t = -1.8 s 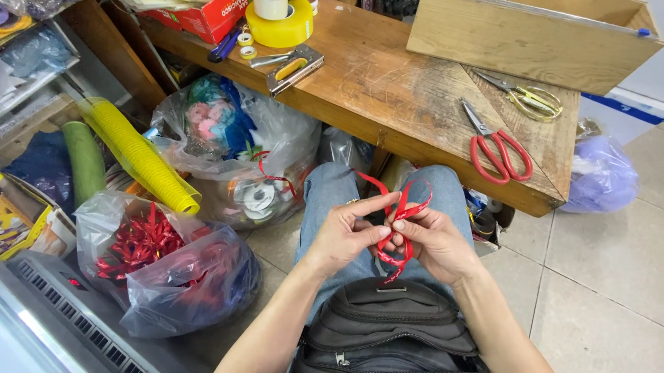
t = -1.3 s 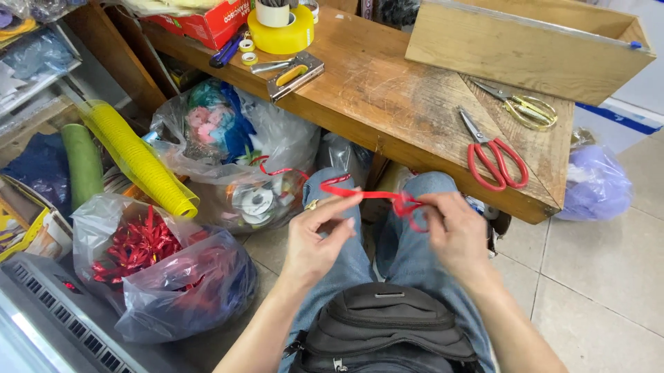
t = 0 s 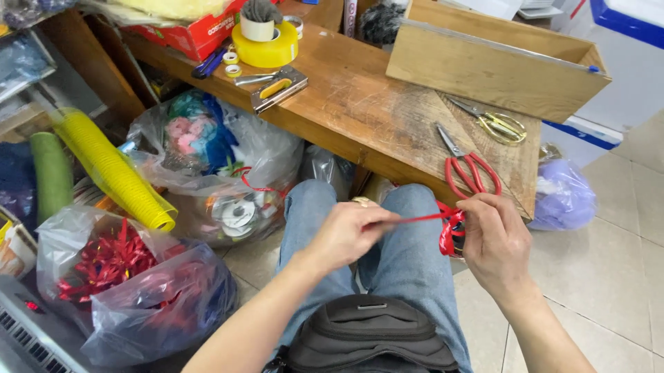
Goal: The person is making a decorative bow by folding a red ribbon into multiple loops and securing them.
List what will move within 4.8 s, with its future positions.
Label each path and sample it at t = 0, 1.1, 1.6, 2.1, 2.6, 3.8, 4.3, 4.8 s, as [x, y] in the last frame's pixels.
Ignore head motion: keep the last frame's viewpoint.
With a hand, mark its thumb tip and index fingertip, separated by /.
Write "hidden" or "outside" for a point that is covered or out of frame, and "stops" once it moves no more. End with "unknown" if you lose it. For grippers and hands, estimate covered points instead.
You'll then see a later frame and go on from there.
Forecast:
red printed ribbon bow: [449, 222] [404, 232] [424, 233] [417, 227] [406, 225] [448, 217] [410, 205] [412, 155]
left hand: [391, 225]/[401, 220] [364, 248]/[374, 222] [353, 227]/[372, 197] [383, 251]/[395, 212] [388, 251]/[395, 209] [428, 235]/[437, 193] [377, 218]/[383, 177] [391, 168]/[397, 129]
right hand: [468, 207]/[458, 204] [399, 235]/[393, 231] [416, 240]/[409, 235] [406, 234]/[400, 224] [392, 233]/[382, 225] [433, 220]/[426, 211] [401, 207]/[395, 201] [401, 157]/[400, 153]

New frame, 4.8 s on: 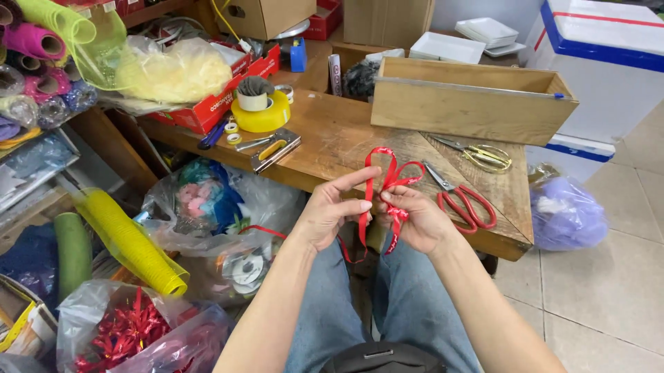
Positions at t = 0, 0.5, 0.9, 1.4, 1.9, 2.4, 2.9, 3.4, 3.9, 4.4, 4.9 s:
red printed ribbon bow: [390, 193] [388, 198] [388, 203] [388, 205] [387, 208] [391, 217] [564, 166] [445, 236] [392, 275] [380, 290] [404, 261]
left hand: [371, 208]/[373, 172] [376, 215]/[376, 179] [378, 224]/[377, 187] [377, 225]/[378, 189] [380, 228]/[380, 192] [381, 233]/[392, 195] [347, 246]/[347, 215] [295, 216]/[304, 206] [346, 268]/[341, 265] [328, 266]/[325, 260] [353, 256]/[350, 232]
right hand: [382, 196]/[380, 192] [381, 199]/[375, 194] [381, 206]/[375, 203] [380, 209]/[375, 205] [378, 210]/[375, 208] [378, 212]/[383, 196] [565, 153]/[582, 143] [440, 224]/[441, 214] [385, 267]/[382, 258] [373, 276]/[372, 275] [388, 253]/[388, 245]

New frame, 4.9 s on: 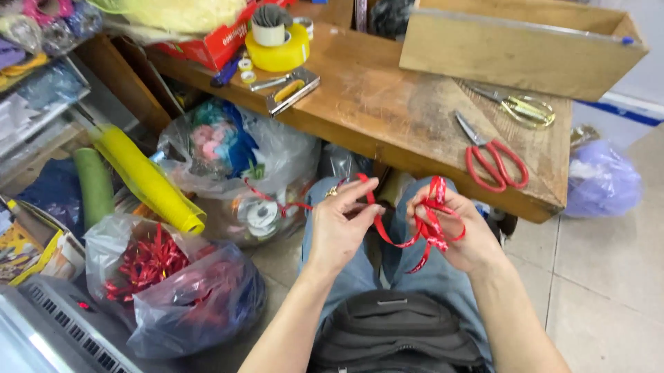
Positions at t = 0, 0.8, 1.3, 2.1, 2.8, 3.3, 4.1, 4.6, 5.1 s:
red printed ribbon bow: [431, 216] [414, 217] [414, 217] [457, 198] [453, 192] [437, 215] [460, 206] [432, 215] [432, 216]
left hand: [375, 207]/[374, 182] [393, 227]/[394, 196] [399, 230]/[399, 197] [380, 214]/[378, 184] [359, 190]/[367, 186] [331, 189]/[344, 173] [421, 232]/[432, 185] [417, 241]/[417, 191] [414, 241]/[418, 195]
right hand: [413, 207]/[414, 198] [399, 214]/[396, 207] [399, 214]/[396, 205] [489, 178]/[462, 169] [472, 175]/[455, 170] [421, 211]/[418, 201] [442, 210]/[437, 197] [415, 217]/[407, 203] [416, 219]/[408, 206]

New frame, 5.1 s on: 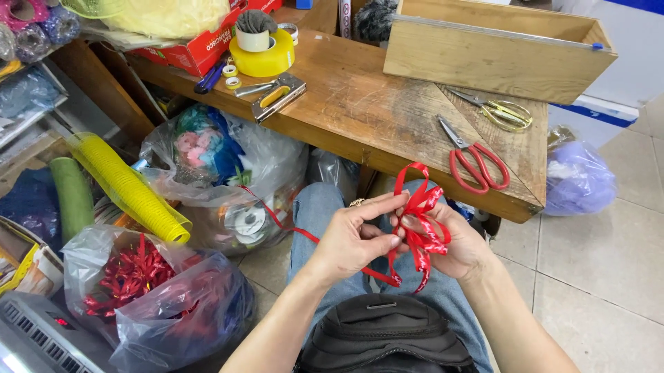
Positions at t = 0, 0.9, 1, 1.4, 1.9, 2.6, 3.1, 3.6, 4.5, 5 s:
red printed ribbon bow: [417, 218] [458, 201] [457, 202] [425, 222] [408, 236] [426, 233] [431, 227] [399, 229] [396, 230] [391, 239]
left hand: [400, 242]/[403, 197] [360, 232]/[382, 237] [349, 222]/[370, 221] [310, 210]/[304, 212] [318, 218]/[308, 214] [349, 204]/[341, 199] [365, 218]/[367, 197] [377, 240]/[377, 204] [378, 243]/[377, 207] [373, 244]/[376, 211]
right hand: [402, 221]/[394, 208] [447, 192]/[450, 188] [443, 192]/[449, 189] [418, 216]/[420, 207] [401, 234]/[401, 223] [411, 229]/[414, 220] [412, 222]/[413, 213] [382, 229]/[379, 218] [380, 230]/[375, 214] [400, 231]/[386, 223]

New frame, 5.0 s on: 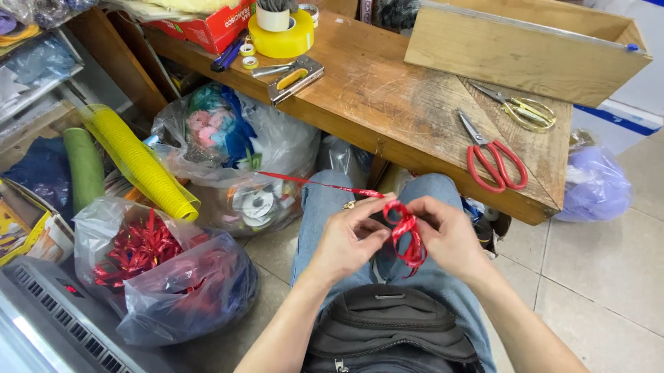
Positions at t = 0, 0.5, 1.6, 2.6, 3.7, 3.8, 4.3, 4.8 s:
red printed ribbon bow: [406, 230] [496, 225] [445, 217] [426, 224] [443, 219] [453, 219] [429, 239] [455, 249]
left hand: [388, 234]/[393, 201] [388, 195]/[388, 185] [385, 222]/[397, 196] [405, 255]/[407, 199] [371, 234]/[368, 216] [360, 232]/[364, 234] [331, 209]/[329, 210] [361, 166]/[370, 151]
right hand: [415, 223]/[401, 214] [542, 213]/[509, 203] [427, 215]/[421, 205] [409, 225]/[399, 213] [429, 214]/[426, 201] [438, 206]/[441, 198] [423, 227]/[421, 222] [439, 236]/[445, 226]

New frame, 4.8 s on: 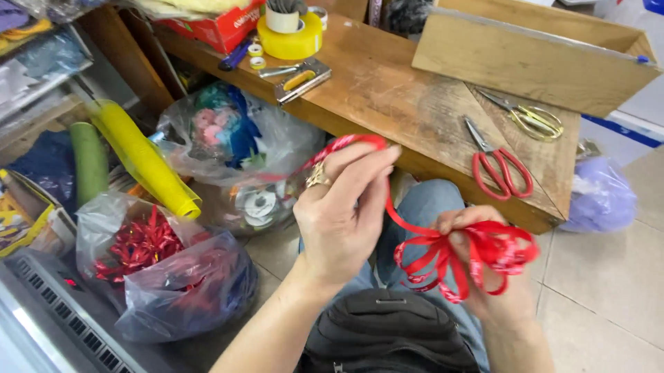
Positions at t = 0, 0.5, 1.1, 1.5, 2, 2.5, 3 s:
red printed ribbon bow: [467, 252] [439, 242] [423, 240] [420, 239] [421, 241] [483, 251] [495, 199]
left hand: [372, 164]/[383, 149] [382, 232]/[387, 199] [395, 249]/[396, 210] [394, 248]/[394, 210] [382, 237]/[380, 203] [384, 192]/[389, 189] [405, 182]/[421, 181]
right hand: [449, 238]/[456, 228] [421, 234]/[421, 227] [402, 234]/[403, 226] [399, 233]/[395, 224] [423, 225]/[411, 220] [516, 231]/[494, 222] [484, 204]/[488, 187]

